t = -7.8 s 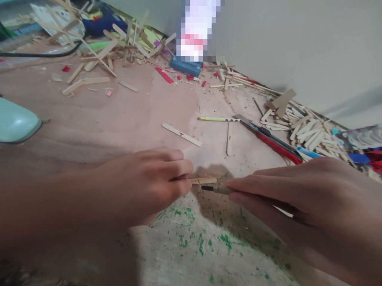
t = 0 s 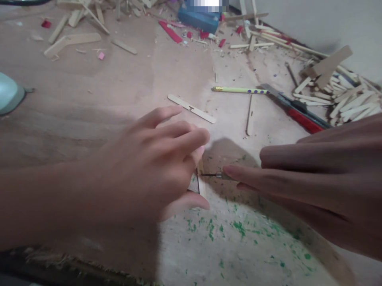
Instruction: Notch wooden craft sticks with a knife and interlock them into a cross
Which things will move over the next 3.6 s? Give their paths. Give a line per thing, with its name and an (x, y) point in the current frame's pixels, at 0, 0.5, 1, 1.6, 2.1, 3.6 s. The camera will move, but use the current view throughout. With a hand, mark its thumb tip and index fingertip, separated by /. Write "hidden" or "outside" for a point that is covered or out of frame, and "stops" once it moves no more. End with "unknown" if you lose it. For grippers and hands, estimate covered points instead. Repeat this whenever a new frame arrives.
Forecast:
wooden craft stick: (201, 175) (201, 173) (201, 175) (221, 157) (222, 166) (219, 166)
small carving knife with pale handle: hidden (231, 174) (229, 182) (249, 169) (249, 170) (245, 170)
left hand: (210, 201)/(184, 167) (212, 198)/(182, 168) (211, 199)/(182, 168) (204, 154)/(199, 165) (198, 158)/(194, 173) (201, 158)/(190, 177)

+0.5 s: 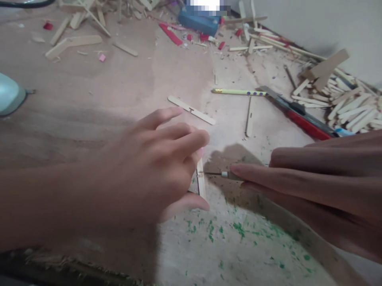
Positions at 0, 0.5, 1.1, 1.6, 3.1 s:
wooden craft stick: (201, 174) (201, 176) (221, 159) (222, 167) (219, 167)
small carving knife with pale handle: (230, 176) (229, 184) (249, 170) (249, 171) (244, 171)
left hand: (212, 199)/(182, 169) (211, 200)/(182, 169) (204, 156)/(199, 166) (198, 159)/(194, 174) (201, 160)/(190, 178)
right hand: (266, 186)/(229, 176) (259, 185)/(229, 182) (261, 189)/(240, 169) (261, 184)/(244, 177) (254, 181)/(237, 175)

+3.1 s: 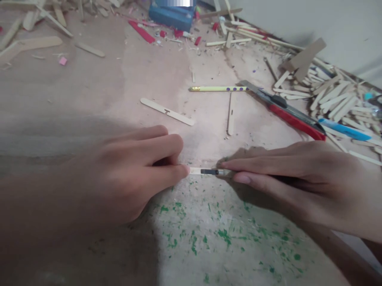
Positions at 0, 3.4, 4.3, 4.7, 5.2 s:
wooden craft stick: (198, 171) (205, 180) (185, 181) (186, 178) (186, 177)
small carving knife with pale handle: (224, 172) (232, 176) (215, 176) (217, 171) (213, 170)
left hand: (176, 165)/(169, 185) (182, 166)/(186, 176) (200, 207)/(194, 167) (198, 205)/(191, 159) (199, 204)/(191, 161)
right hand: (234, 182)/(218, 177) (243, 187)/(228, 184) (228, 188)/(207, 180) (226, 183)/(204, 174) (222, 180)/(208, 181)

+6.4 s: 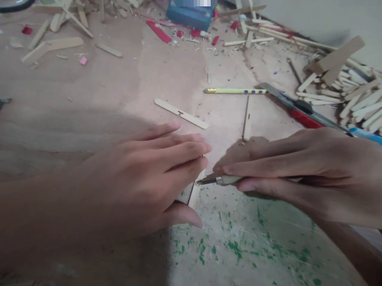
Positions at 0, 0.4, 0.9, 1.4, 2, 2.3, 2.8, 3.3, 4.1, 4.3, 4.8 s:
small carving knife with pale handle: (227, 180) (228, 181) (227, 181) (226, 181) (227, 184) (227, 184) (228, 185) (228, 184) (221, 188) (234, 181) (224, 186)
right hand: (237, 191)/(216, 182) (246, 200)/(226, 193) (235, 193)/(224, 193) (240, 200)/(222, 191) (236, 196)/(222, 192) (236, 200)/(219, 191) (236, 201)/(210, 187) (236, 196)/(218, 187) (220, 217)/(202, 186) (247, 188)/(221, 177) (238, 196)/(218, 188)

